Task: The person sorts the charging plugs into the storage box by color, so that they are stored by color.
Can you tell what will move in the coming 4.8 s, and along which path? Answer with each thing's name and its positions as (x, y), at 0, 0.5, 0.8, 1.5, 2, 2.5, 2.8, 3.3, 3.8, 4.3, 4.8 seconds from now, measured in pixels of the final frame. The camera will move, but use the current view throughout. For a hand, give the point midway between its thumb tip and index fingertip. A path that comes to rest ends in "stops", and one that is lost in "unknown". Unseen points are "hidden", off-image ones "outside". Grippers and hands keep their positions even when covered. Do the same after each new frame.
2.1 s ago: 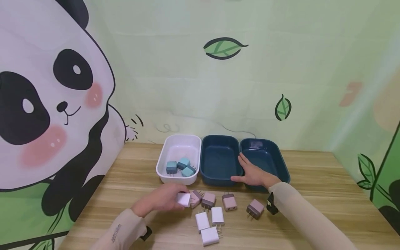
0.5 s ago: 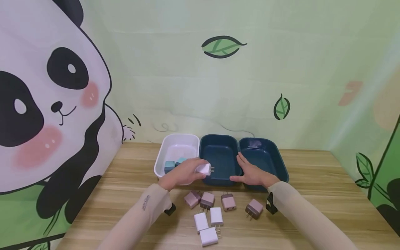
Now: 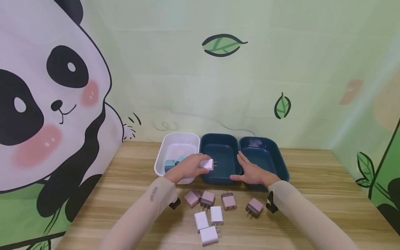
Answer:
white charging plug: (208, 165) (209, 164) (210, 163) (209, 159) (210, 158) (210, 157) (210, 158) (217, 159) stops
left hand: (208, 162) (209, 161) (209, 160) (209, 157) (209, 156) (209, 155) (209, 155) (206, 151) (205, 161) (206, 185) (206, 206)

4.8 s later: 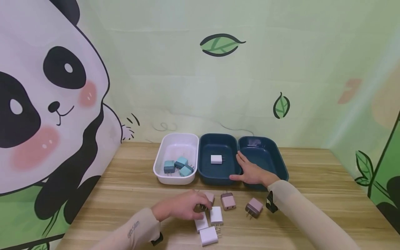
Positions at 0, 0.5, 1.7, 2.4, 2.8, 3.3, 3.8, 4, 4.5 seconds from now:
white charging plug: (201, 222) (201, 221) (201, 223) (201, 219) (202, 216) (201, 209) (203, 204) (203, 202) (204, 196)
left hand: (205, 207) (203, 213) (201, 218) (202, 213) (202, 210) (203, 204) (203, 201) (203, 198) (204, 192)

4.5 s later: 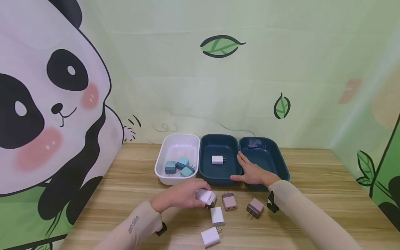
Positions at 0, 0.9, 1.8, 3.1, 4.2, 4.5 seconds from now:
white charging plug: (205, 197) (204, 180) (204, 171) (211, 164) stops
left hand: (205, 193) (205, 178) (206, 168) (212, 161) stops

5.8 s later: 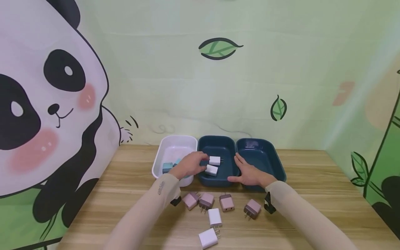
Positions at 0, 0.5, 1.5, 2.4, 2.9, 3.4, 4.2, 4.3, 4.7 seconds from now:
white charging plug: (208, 238) (208, 238) (208, 238) (209, 238) (207, 235) (207, 232) (205, 218) (205, 216) (205, 210)
left hand: (205, 161) (207, 182) (209, 225) (208, 230) (208, 229) (208, 225) (207, 211) (207, 209) (206, 204)

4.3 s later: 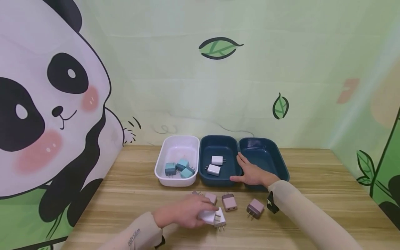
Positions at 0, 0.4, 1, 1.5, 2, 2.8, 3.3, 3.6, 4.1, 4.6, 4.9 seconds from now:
white charging plug: (208, 216) (207, 210) (205, 204) (204, 200) (203, 189) (205, 175) (209, 171) stops
left hand: (209, 209) (208, 204) (206, 199) (205, 194) (204, 185) (206, 171) (210, 167) stops

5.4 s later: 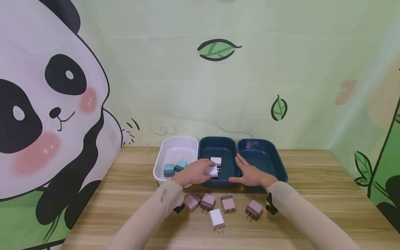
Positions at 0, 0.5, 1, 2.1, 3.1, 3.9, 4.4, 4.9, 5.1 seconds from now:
left hand: (211, 167) (210, 167) (209, 170) (214, 201) (214, 212) (214, 214) stops

